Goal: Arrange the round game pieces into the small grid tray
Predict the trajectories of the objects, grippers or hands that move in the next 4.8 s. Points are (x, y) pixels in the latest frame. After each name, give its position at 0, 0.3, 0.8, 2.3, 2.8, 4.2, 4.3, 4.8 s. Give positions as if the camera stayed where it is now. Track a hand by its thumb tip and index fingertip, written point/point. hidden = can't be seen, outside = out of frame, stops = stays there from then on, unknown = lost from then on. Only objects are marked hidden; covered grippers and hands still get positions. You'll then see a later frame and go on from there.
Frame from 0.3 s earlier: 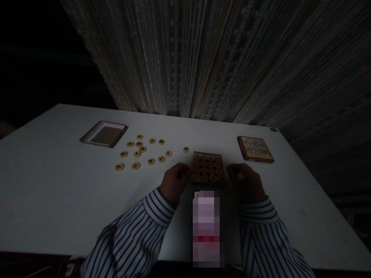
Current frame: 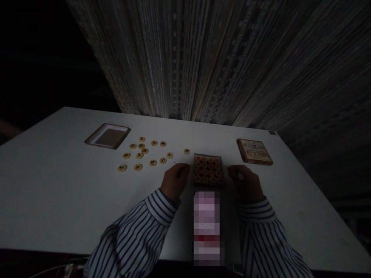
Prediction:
left hand: (187, 169)/(190, 168) (187, 168)/(189, 167) (187, 168)/(188, 169) (170, 174)/(171, 173) (169, 173)/(171, 173) (170, 157)/(171, 155) stops
right hand: (230, 170)/(228, 172) (232, 167)/(230, 168) (233, 165)/(229, 166) (218, 152)/(213, 149) (199, 135)/(194, 132) (199, 149)/(193, 143) (199, 150)/(193, 144) (198, 152)/(192, 145)

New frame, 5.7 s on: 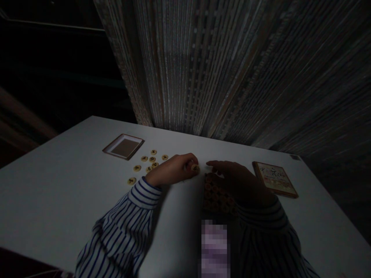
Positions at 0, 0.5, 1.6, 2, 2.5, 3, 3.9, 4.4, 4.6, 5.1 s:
round wooden game piece: (195, 168) (198, 169) (199, 168) (199, 170) (198, 170) (198, 170) (197, 171) (201, 171) (204, 173) (206, 174)
left hand: (196, 172)/(197, 168) (199, 172)/(201, 169) (201, 173)/(203, 171) (200, 175)/(203, 171) (200, 176)/(201, 172) (201, 177)/(201, 173) (202, 174)/(202, 174) (205, 174)/(206, 174) (208, 175)/(209, 173) (211, 176)/(210, 175)
right hand: (211, 175)/(204, 166) (212, 176)/(206, 166) (213, 177)/(207, 166) (213, 177)/(206, 167) (213, 177)/(206, 167) (213, 178)/(206, 167) (213, 179)/(206, 168) (215, 180)/(209, 168) (217, 181)/(210, 171) (227, 182)/(219, 176)

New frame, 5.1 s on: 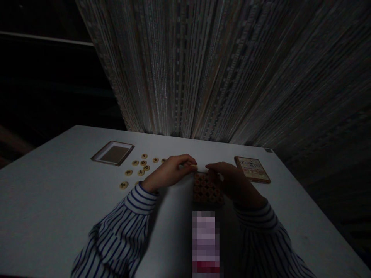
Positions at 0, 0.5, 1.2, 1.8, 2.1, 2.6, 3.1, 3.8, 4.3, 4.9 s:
round wooden game piece: (193, 168) (196, 177) (200, 187) (204, 191) (207, 193) (207, 194) hidden hidden hidden hidden
left hand: (197, 168)/(197, 169) (197, 175)/(198, 173) (197, 190)/(200, 185) (198, 189)/(201, 184) (198, 190)/(201, 186) (197, 189)/(200, 189) (191, 185)/(193, 184) stops
right hand: (211, 173)/(204, 169) (217, 180)/(212, 178) (203, 192)/(199, 185) (203, 193)/(199, 186) (201, 196)/(198, 186) (201, 196)/(198, 186) (206, 194)/(204, 187) (206, 197)/(204, 193) stops

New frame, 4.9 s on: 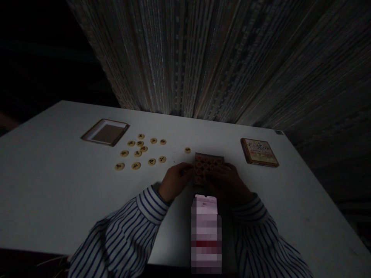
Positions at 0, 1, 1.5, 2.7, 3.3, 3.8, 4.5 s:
right hand: (208, 182)/(204, 175) (207, 183)/(204, 176) (207, 183)/(203, 175) (207, 183)/(203, 176) (212, 183)/(209, 177) (214, 182)/(210, 178) (217, 183)/(212, 177)

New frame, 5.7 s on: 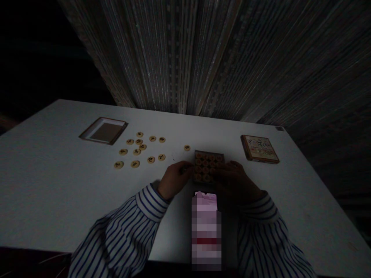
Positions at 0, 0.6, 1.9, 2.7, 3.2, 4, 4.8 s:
left hand: (192, 169)/(194, 167) (192, 169)/(194, 167) (194, 174)/(194, 165) (194, 174)/(195, 166) (191, 170)/(193, 165) (190, 167)/(191, 167) (183, 170)/(186, 170)
right hand: (215, 181)/(210, 174) (218, 181)/(213, 175) (225, 165)/(224, 161) (224, 165)/(222, 161) (226, 163)/(225, 159) (227, 161)/(225, 163) (228, 158)/(225, 157)

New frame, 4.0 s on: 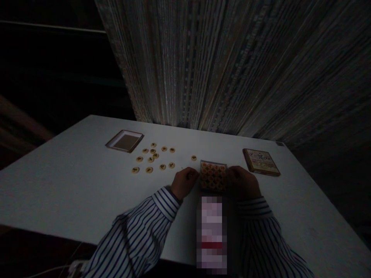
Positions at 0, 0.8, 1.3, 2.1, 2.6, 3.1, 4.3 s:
left hand: (197, 174)/(197, 175) (191, 176)/(193, 177) (171, 168)/(172, 172) (147, 166)/(149, 163) (152, 172)/(152, 166) (152, 172)/(152, 167) (156, 170)/(151, 165)
right hand: (230, 171)/(228, 173) (231, 167)/(228, 167) (220, 164)/(219, 165) (176, 165)/(174, 166) (174, 170)/(172, 170) (175, 172)/(171, 171) (178, 172)/(174, 170)

